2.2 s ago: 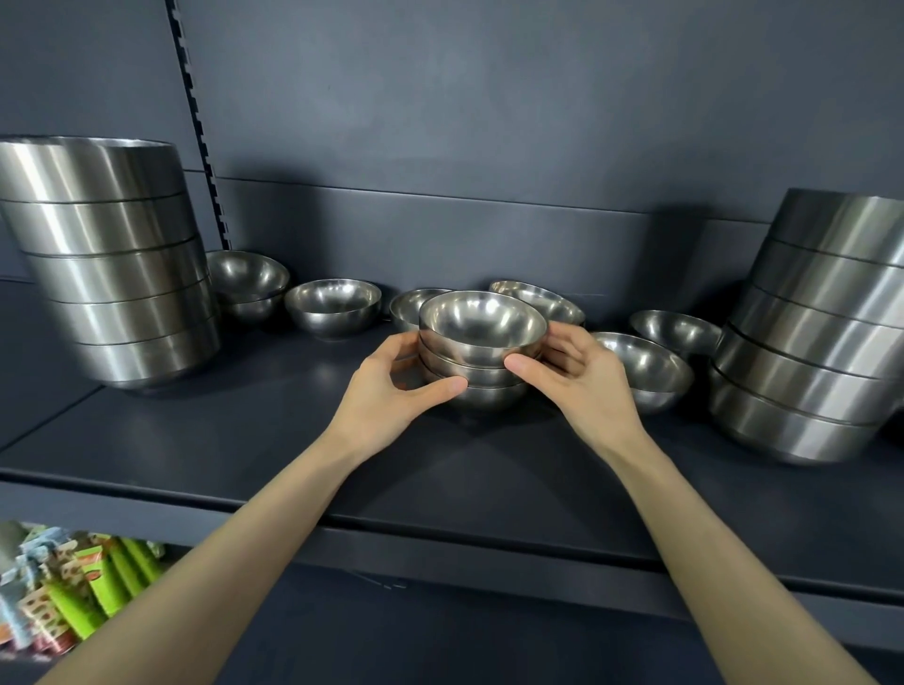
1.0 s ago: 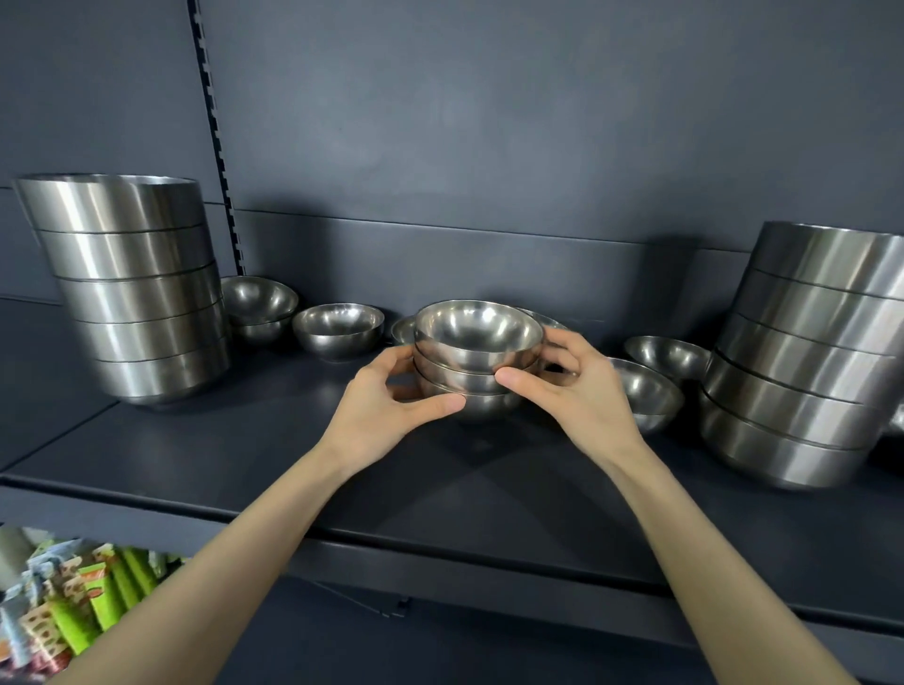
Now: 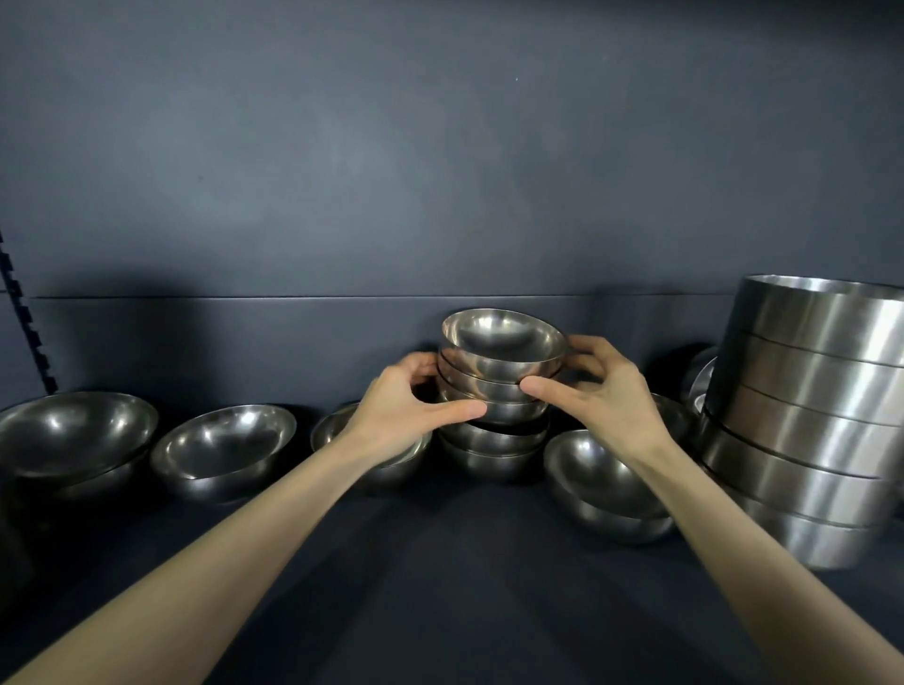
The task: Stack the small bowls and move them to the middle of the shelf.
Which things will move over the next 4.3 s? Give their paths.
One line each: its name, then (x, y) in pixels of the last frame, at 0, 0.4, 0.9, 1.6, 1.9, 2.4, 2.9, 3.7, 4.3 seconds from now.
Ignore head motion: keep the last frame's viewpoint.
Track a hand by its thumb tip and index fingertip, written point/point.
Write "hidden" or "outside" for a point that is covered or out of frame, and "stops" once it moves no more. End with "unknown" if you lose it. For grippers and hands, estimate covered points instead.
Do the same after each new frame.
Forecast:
left hand: (481, 410)/(457, 367) (488, 426)/(463, 381) (480, 435)/(456, 379) (482, 435)/(451, 379) (482, 438)/(447, 380) (479, 433)/(451, 379) (475, 433)/(453, 381) stops
right hand: (525, 389)/(549, 337) (529, 403)/(546, 351) (526, 405)/(544, 349) (530, 406)/(548, 346) (527, 410)/(544, 346) (530, 404)/(547, 354) (532, 403)/(543, 346) (529, 399)/(544, 346) (527, 394)/(544, 348)

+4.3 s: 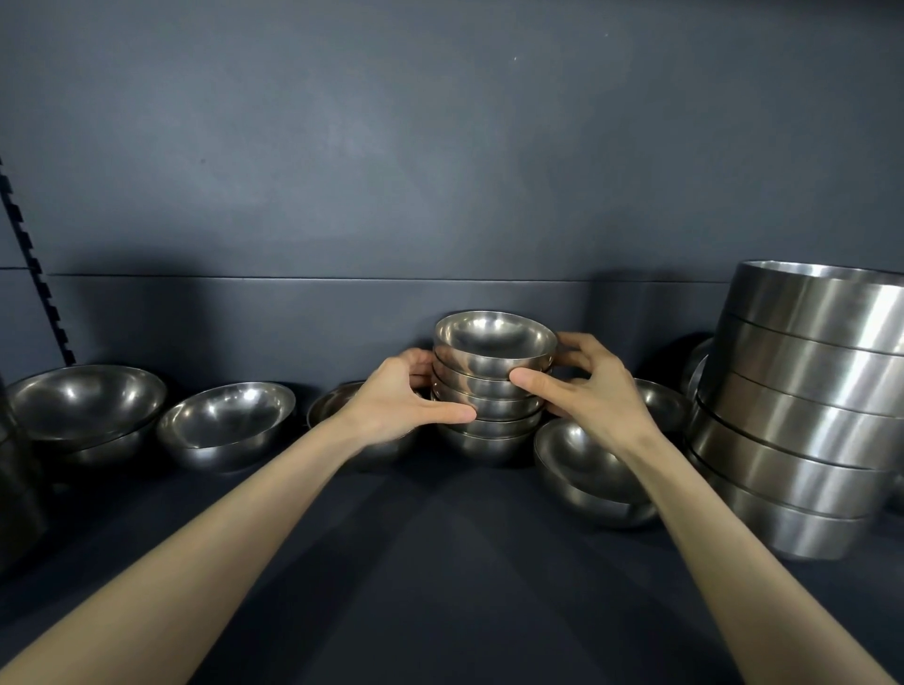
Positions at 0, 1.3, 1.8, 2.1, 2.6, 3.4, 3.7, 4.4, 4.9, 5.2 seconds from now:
stack of three small steel bowls: (493, 360) (495, 338) (401, 306) (364, 325) (365, 342) (382, 348) (382, 348) (371, 327) (231, 284) (215, 303)
pair of small steel bowls: (489, 439) (488, 417) (398, 393) (361, 405) (363, 419) (379, 428) (380, 426) (367, 409) (231, 372) (216, 385)
small steel bowl: (356, 427) (356, 427) (356, 427) (356, 427) (356, 427) (356, 427) (356, 427) (355, 448) (217, 412) (200, 423)
left hand: (469, 417)/(450, 369) (467, 424)/(453, 353) (371, 406)/(353, 328) (336, 417)/(323, 355) (342, 429)/(330, 366) (364, 437)/(346, 374) (363, 433)/(347, 379) (349, 432)/(333, 393) (211, 392)/(183, 340) (199, 401)/(174, 354)
right hand: (513, 376)/(538, 333) (512, 402)/(528, 329) (414, 371)/(448, 309) (368, 382)/(408, 323) (372, 401)/(404, 342) (394, 409)/(419, 341) (395, 408)/(424, 343) (389, 396)/(411, 340) (254, 354)/(284, 304) (237, 364)/(260, 323)

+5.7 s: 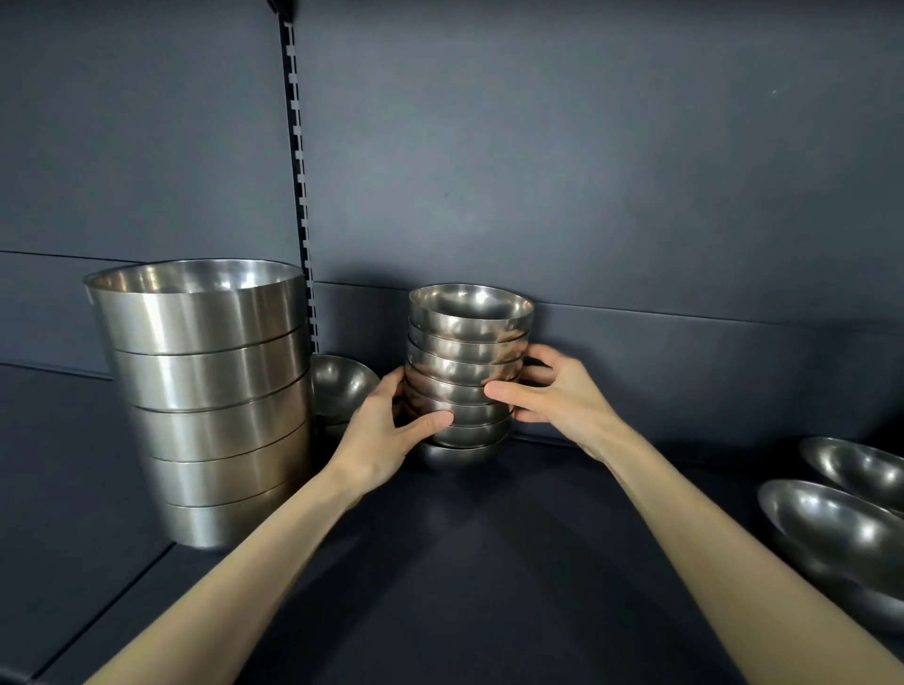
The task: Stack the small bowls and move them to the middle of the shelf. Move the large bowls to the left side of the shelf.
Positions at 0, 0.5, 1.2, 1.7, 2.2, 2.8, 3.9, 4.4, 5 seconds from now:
stack of three small steel bowls: (470, 332) (559, 350) (590, 358) stops
pair of small steel bowls: (463, 403) (548, 423) (576, 431) (576, 431) (575, 432) (576, 432) (592, 425) stops
small steel bowl: (463, 434) (550, 460) (578, 466) (578, 466) (576, 466) (576, 467) (576, 459) stops
small steel bowl: (460, 455) (564, 493) (591, 495) (586, 495) (581, 494) (578, 491) (564, 481) stops
left hand: (452, 414)/(434, 369) (536, 438)/(519, 397) (559, 463)/(533, 407) (565, 468)/(549, 421) (568, 478)/(524, 399) (564, 473)/(542, 406) (465, 406)/(447, 307) outside outside
right hand: (485, 387)/(500, 352) (574, 411)/(590, 373) (614, 441)/(626, 377) (603, 449)/(618, 390) (607, 446)/(628, 367) (611, 445)/(630, 364) (637, 454)/(664, 346) (185, 646)/(265, 438) (84, 533)/(189, 415)

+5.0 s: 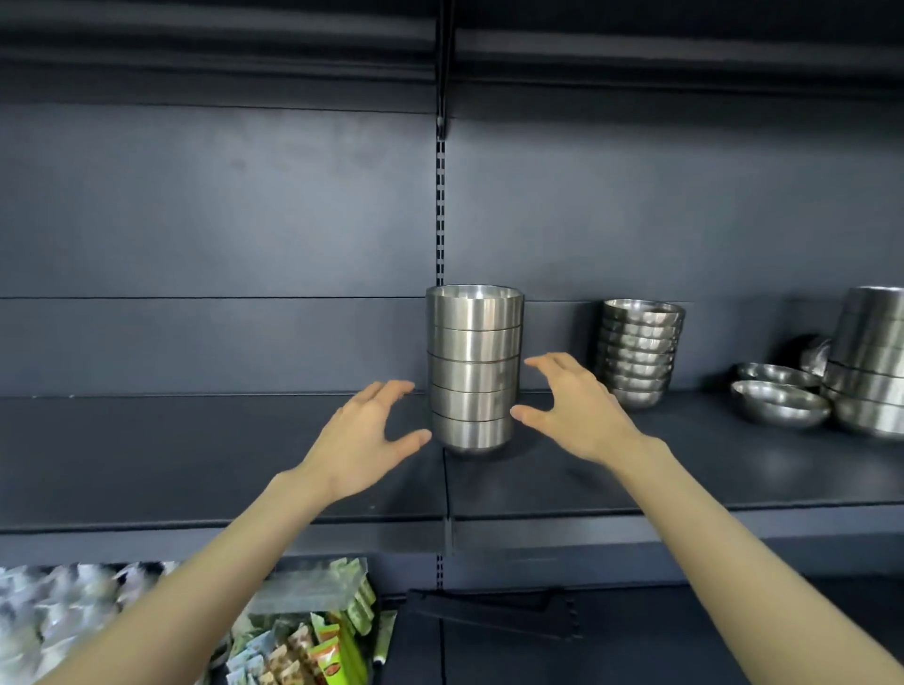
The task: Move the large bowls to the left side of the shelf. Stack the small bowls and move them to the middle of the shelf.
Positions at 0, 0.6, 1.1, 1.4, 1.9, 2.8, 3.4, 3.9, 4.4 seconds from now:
stack of five large steel bowls: (475, 367) (473, 367) (486, 371) (535, 371) (577, 355) (566, 345) stops
left hand: (428, 426)/(412, 378) (465, 432)/(429, 375) (475, 435)/(451, 386) (525, 435)/(496, 385) (574, 412)/(533, 372) (562, 396)/(523, 373) (503, 383)/(495, 357) (410, 397)/(412, 360) (443, 400)/(431, 364)
right hand: (512, 404)/(526, 353) (479, 388)/(521, 338) (490, 393)/(520, 355) (541, 394)/(572, 356) (589, 376)/(609, 346) (578, 360)/(603, 338) (577, 379)/(584, 344) (480, 397)/(494, 368) (459, 386)/(487, 364)

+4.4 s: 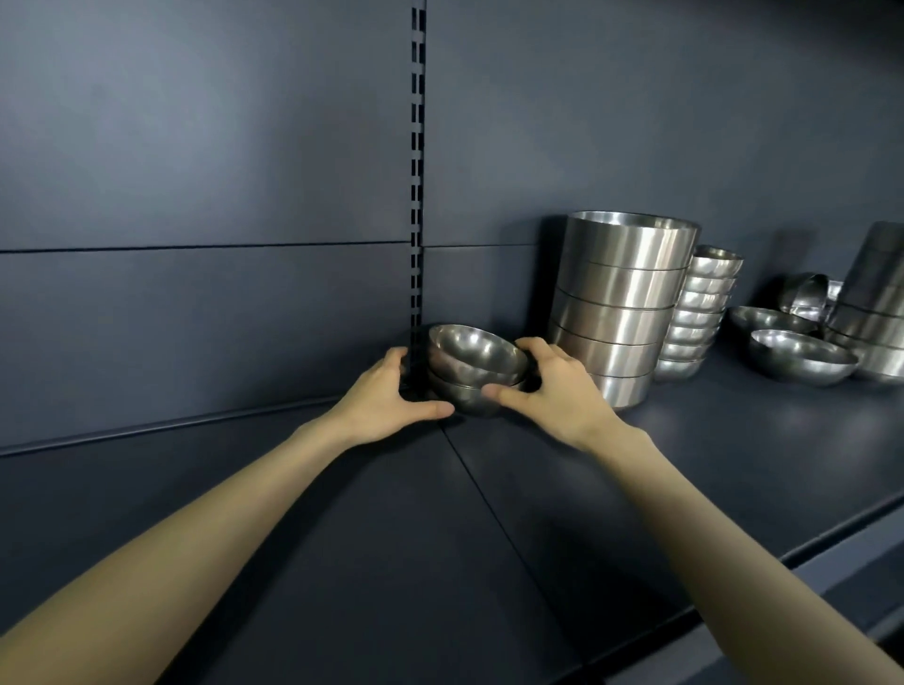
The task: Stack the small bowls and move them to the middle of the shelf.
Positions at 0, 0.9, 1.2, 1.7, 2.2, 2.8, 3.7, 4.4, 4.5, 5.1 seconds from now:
pair of wider steel bowls: (476, 369) (487, 356) (568, 368) outside outside (861, 323) (818, 334) (828, 346) stops
left hand: (455, 411)/(410, 349) (475, 404)/(446, 345) (560, 438)/(514, 360) outside/(862, 487) outside (860, 362)/(823, 321) (820, 367)/(786, 325) (836, 380)/(772, 339) (838, 381)/(776, 341) (837, 389)/(812, 352)
right hand: (483, 389)/(508, 346) (485, 369)/(533, 318) (592, 401)/(639, 321) outside outside outside/(901, 307) (880, 343)/(831, 321) outside/(843, 324) outside/(852, 328) outside/(826, 325)

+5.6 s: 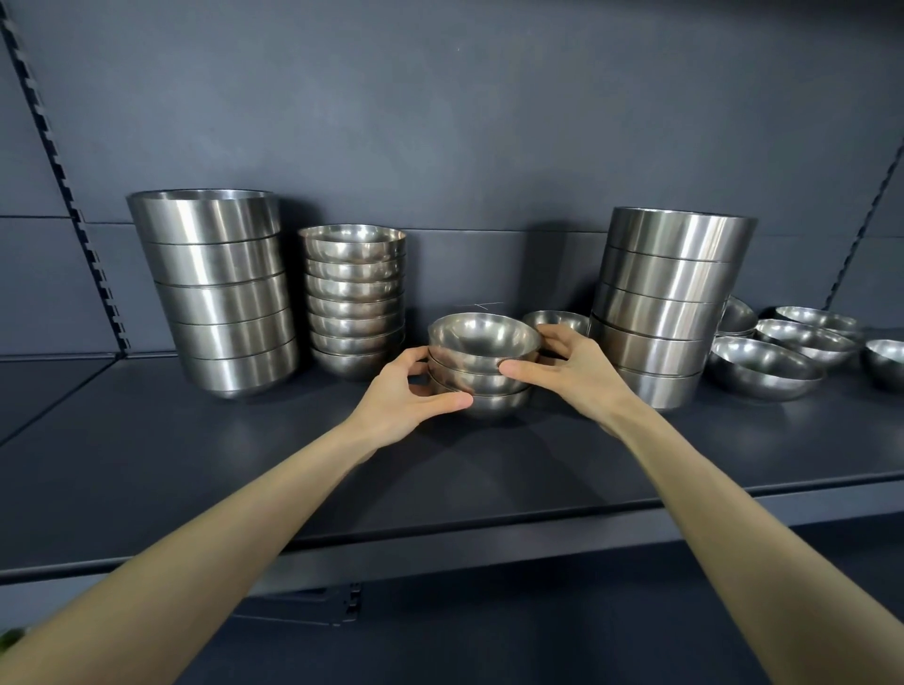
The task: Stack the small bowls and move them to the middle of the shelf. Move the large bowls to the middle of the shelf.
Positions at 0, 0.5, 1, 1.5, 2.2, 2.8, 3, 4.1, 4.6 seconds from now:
pair of wider steel bowls: (483, 352) (456, 357) (361, 374) (319, 376) (344, 376) stops
wider steel bowl: (486, 404) (461, 412) (374, 433) (330, 435) (342, 431) stops
stack of five large steel bowls: (668, 306) (668, 306) (668, 306) (668, 306) (668, 306) (668, 306) (668, 306) (631, 317) (503, 300)
left hand: (469, 401)/(451, 355) (446, 410)/(427, 373) (355, 435)/(328, 391) (310, 438)/(289, 402) (387, 410)/(363, 325) (692, 362)/(655, 284) (692, 379)/(635, 298) (654, 383)/(568, 324) (514, 360)/(437, 310)
right hand: (500, 368)/(521, 328) (477, 377)/(496, 341) (381, 394)/(393, 351) (335, 397)/(357, 351) (548, 383)/(557, 294) (794, 352)/(796, 284) (778, 349)/(777, 290) (680, 322)/(667, 282) (537, 301)/(542, 274)

